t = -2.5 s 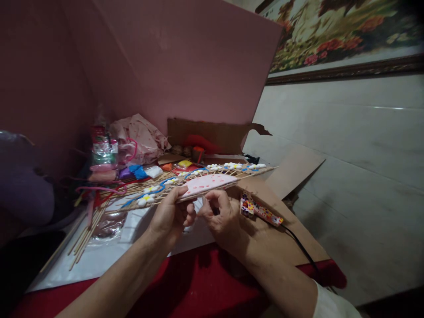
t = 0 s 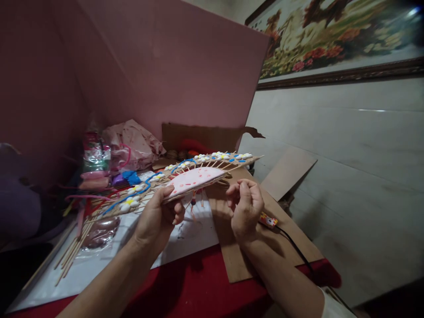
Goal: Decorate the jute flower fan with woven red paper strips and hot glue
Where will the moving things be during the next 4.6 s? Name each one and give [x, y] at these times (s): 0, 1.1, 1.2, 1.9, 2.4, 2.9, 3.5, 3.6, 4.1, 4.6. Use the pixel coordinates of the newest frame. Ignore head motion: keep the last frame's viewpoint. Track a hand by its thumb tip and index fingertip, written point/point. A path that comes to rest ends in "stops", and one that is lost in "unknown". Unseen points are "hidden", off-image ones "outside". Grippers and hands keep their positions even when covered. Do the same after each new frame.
jute fan with white flowers and pink center: [189, 173] [201, 173] [205, 170] [207, 176] [208, 179] [208, 181] [208, 183] stops
left hand: [175, 188]/[180, 192] [181, 186]/[193, 197] [180, 185]/[194, 206] [196, 202]/[201, 195] [198, 201]/[198, 197] [196, 201]/[200, 199] [199, 204]/[198, 202] [199, 204]/[198, 202] [201, 204]/[195, 203] [203, 207]/[194, 203]
right hand: [242, 182]/[237, 187] [220, 186]/[219, 196] [225, 184]/[223, 194] [222, 187]/[220, 196] [220, 189]/[220, 196] [220, 190]/[219, 197] [218, 192]/[218, 198] stops

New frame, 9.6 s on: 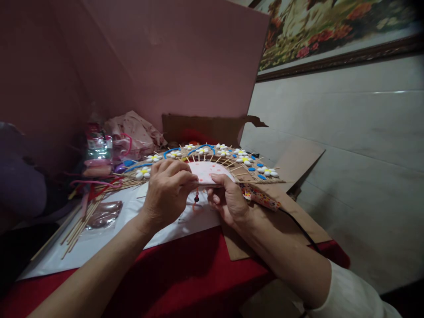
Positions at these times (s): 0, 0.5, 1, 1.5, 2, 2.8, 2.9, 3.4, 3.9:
jute fan with white flowers and pink center: [205, 163] [205, 162] [204, 165] [205, 161] [205, 160] [232, 137] [234, 136] [252, 131] [265, 132]
left hand: [198, 181]/[196, 180] [194, 179]/[199, 178] [197, 183]/[195, 181] [195, 182]/[195, 178] [195, 179]/[194, 184] [193, 190]/[189, 195] [187, 189]/[190, 191] [179, 180]/[185, 184] [180, 176]/[180, 188]
right hand: [213, 175]/[212, 184] [215, 173]/[215, 180] [212, 176]/[212, 182] [214, 174]/[214, 181] [211, 176]/[210, 184] [232, 157]/[230, 164] [235, 156]/[232, 162] [237, 157]/[234, 165] [246, 154]/[235, 163]

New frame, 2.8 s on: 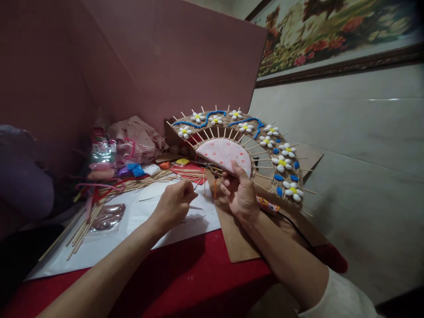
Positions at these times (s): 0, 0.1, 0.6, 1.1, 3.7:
jute fan with white flowers and pink center: [232, 144] [234, 143] [252, 138] [263, 139] hidden
left hand: [195, 194]/[191, 199] [189, 192]/[192, 194] [182, 183]/[187, 188] [182, 180]/[182, 192] [168, 111]/[166, 103]
right hand: [233, 163]/[230, 169] [235, 162]/[233, 167] [237, 163]/[234, 170] [246, 160]/[235, 168] unknown

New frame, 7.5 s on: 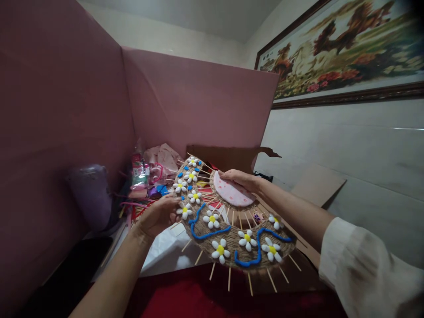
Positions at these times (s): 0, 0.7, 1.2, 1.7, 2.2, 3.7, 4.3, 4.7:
jute fan with white flowers and pink center: [221, 210] [216, 202] [207, 183] [208, 180] [207, 190] [207, 199] [206, 199] [210, 196]
left hand: [182, 201]/[185, 197] [171, 198]/[178, 188] [168, 190]/[172, 181] [181, 182]/[182, 178] [185, 194]/[186, 188] [180, 205]/[179, 200] [181, 205]/[180, 196] [179, 202]/[179, 194]
right hand: [217, 176]/[224, 185] [235, 168]/[230, 178] [253, 174]/[248, 175] unknown

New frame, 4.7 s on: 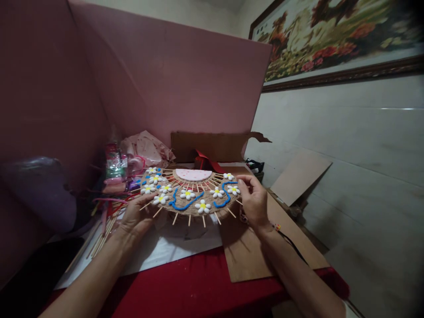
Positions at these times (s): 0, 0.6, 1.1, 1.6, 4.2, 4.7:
jute fan with white flowers and pink center: [191, 187] [198, 235] [212, 233] [219, 159] [185, 192] [184, 193]
left hand: [157, 196]/[157, 187] [152, 209]/[158, 198] [153, 191]/[169, 196] [190, 218]/[188, 196] [177, 217]/[190, 206] [176, 216]/[187, 205]
right hand: [240, 180]/[236, 179] [201, 179]/[210, 185] [218, 174]/[219, 181] [248, 170]/[250, 168] unknown

